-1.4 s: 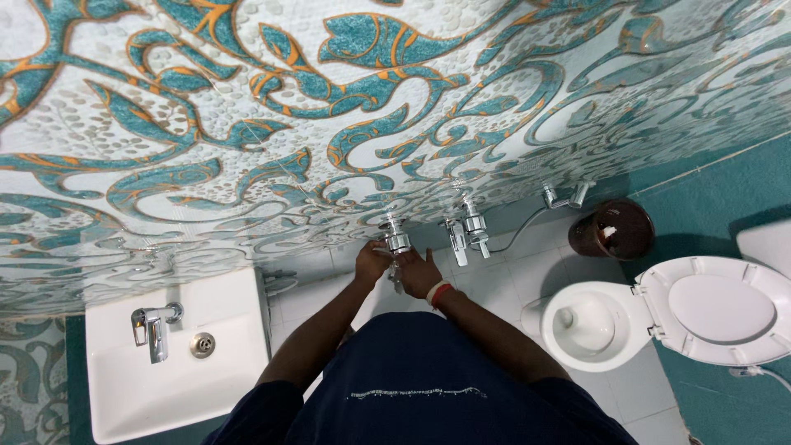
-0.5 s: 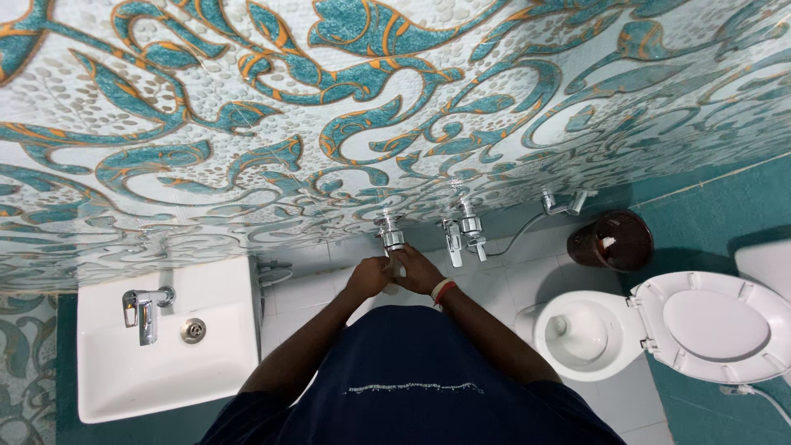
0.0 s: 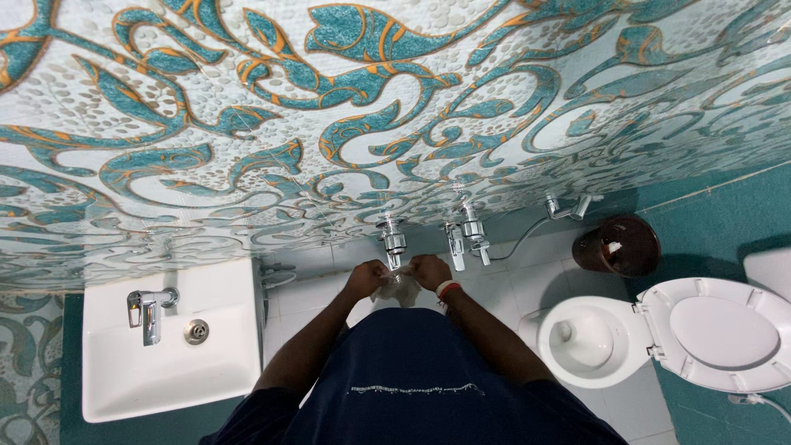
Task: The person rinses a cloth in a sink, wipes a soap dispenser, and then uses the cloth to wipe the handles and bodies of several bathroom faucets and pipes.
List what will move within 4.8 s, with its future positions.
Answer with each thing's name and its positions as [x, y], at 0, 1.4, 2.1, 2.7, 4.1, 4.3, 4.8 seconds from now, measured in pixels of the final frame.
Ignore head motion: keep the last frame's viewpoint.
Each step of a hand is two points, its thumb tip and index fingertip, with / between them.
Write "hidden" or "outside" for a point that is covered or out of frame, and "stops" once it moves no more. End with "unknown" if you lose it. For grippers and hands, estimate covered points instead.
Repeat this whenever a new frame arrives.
left hand: [393, 283]/[389, 273] [393, 262]/[390, 257] [396, 282]/[396, 272] [395, 261]/[394, 266] [395, 261]/[396, 260] [393, 257]/[392, 257] [393, 255]/[393, 258]
right hand: [405, 270]/[412, 270] [395, 270]/[391, 257] [399, 266]/[398, 273] [398, 266]/[400, 264] [401, 261]/[398, 263] stops

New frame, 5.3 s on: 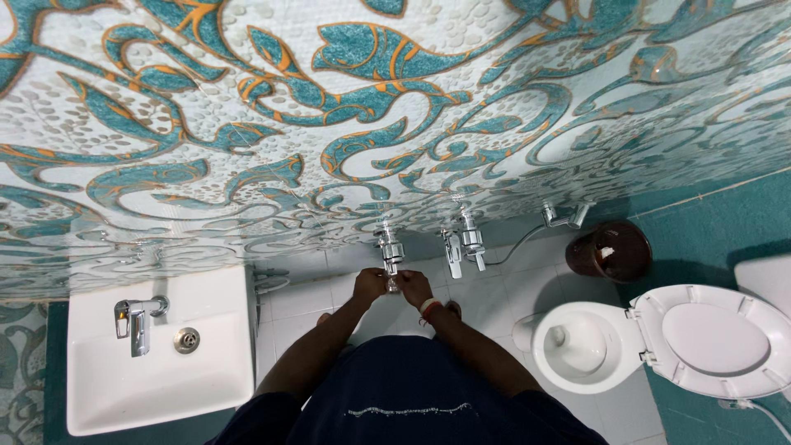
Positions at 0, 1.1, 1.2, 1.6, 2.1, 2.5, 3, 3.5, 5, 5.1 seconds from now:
small beige cloth: [392, 286] [389, 309] [391, 316] [412, 325] [442, 300] [442, 266] [453, 256] [460, 265] [475, 265] [474, 271]
left hand: [392, 273]/[389, 270] [382, 308]/[389, 290] [382, 313]/[392, 299] [395, 337]/[396, 335] [426, 299]/[422, 293] [432, 261]/[426, 259] [458, 268]/[446, 245] [459, 264]/[452, 263] [470, 242]/[461, 233] [468, 240]/[462, 234]
right hand: [395, 273]/[393, 277] [392, 325]/[391, 308] [395, 325]/[399, 315] [426, 322]/[430, 314] [477, 297]/[486, 283] [453, 268]/[459, 255] [451, 278]/[451, 249] [463, 269]/[469, 268] [487, 267]/[478, 240] [486, 262]/[475, 246]

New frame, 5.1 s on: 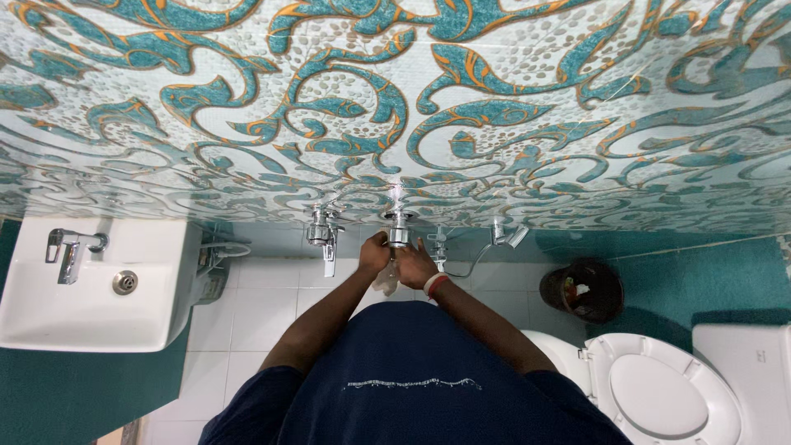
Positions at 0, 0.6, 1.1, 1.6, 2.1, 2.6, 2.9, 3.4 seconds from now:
small beige cloth: [388, 276] [382, 234] [382, 233] [381, 239] [381, 239] [392, 273] [391, 274] [386, 280]
left hand: [390, 243]/[388, 237] [398, 242]/[387, 228] [401, 248]/[388, 222] [400, 256]/[386, 227] [400, 256]/[383, 231] [401, 263]/[398, 241] [394, 255]/[382, 226] [399, 271]/[395, 260]

